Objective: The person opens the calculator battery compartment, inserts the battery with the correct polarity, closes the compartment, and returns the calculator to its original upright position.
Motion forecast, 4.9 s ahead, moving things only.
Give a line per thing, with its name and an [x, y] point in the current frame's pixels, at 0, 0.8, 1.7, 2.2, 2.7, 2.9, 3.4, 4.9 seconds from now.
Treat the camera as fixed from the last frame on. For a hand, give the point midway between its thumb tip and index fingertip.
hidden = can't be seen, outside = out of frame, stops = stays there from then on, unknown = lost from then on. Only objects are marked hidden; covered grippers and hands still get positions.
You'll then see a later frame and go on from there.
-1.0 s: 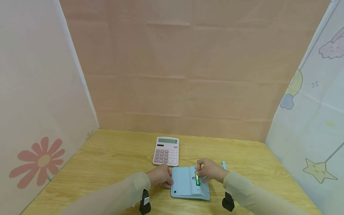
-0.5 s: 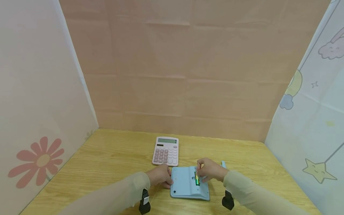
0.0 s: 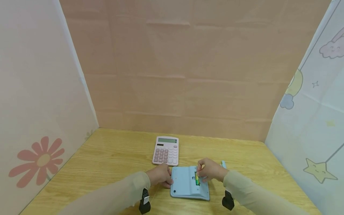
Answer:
right hand: [201, 177] [201, 177] [200, 177] [201, 178] [202, 178] [202, 177] [209, 169] [226, 162]

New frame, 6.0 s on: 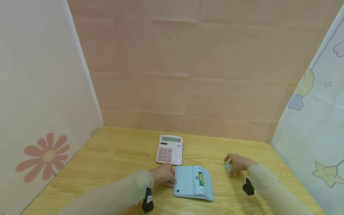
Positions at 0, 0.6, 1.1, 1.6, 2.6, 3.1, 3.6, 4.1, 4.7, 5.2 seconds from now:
light blue battery cover: [228, 167] [228, 167] [229, 166] [227, 163] [208, 173] [204, 177] [202, 178] stops
right hand: [230, 170] [231, 169] [232, 170] [231, 167] [210, 177] [205, 181] [203, 181] [203, 182] [204, 182] [202, 179]

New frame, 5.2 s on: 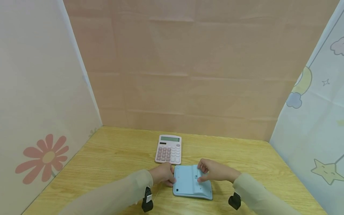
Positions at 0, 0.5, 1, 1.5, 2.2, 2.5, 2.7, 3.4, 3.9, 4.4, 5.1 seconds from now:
light blue calculator: [192, 182] [192, 182] [192, 182] [192, 181] [192, 181] [192, 182] [192, 181] [192, 180] [193, 172] [190, 165] [191, 158]
light blue battery cover: [199, 176] [199, 177] [199, 177] [199, 177] [199, 177] [199, 177] [199, 177] [199, 175] [201, 168] [199, 164] [199, 161]
left hand: [176, 181] [176, 181] [176, 182] [176, 182] [176, 184] [176, 185] [176, 185] [177, 184] [179, 175] [177, 166] [179, 158]
right hand: [201, 178] [202, 175] [201, 175] [209, 170] [208, 174] [208, 174] [208, 174] [208, 171] [210, 164] [210, 156] [212, 147]

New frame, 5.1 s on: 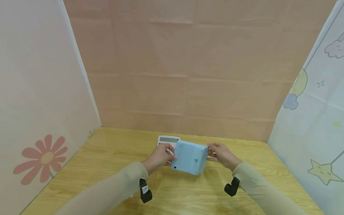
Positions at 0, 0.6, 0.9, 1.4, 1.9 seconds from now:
light blue calculator: [190, 158] [193, 152] [193, 152] [191, 151] hidden

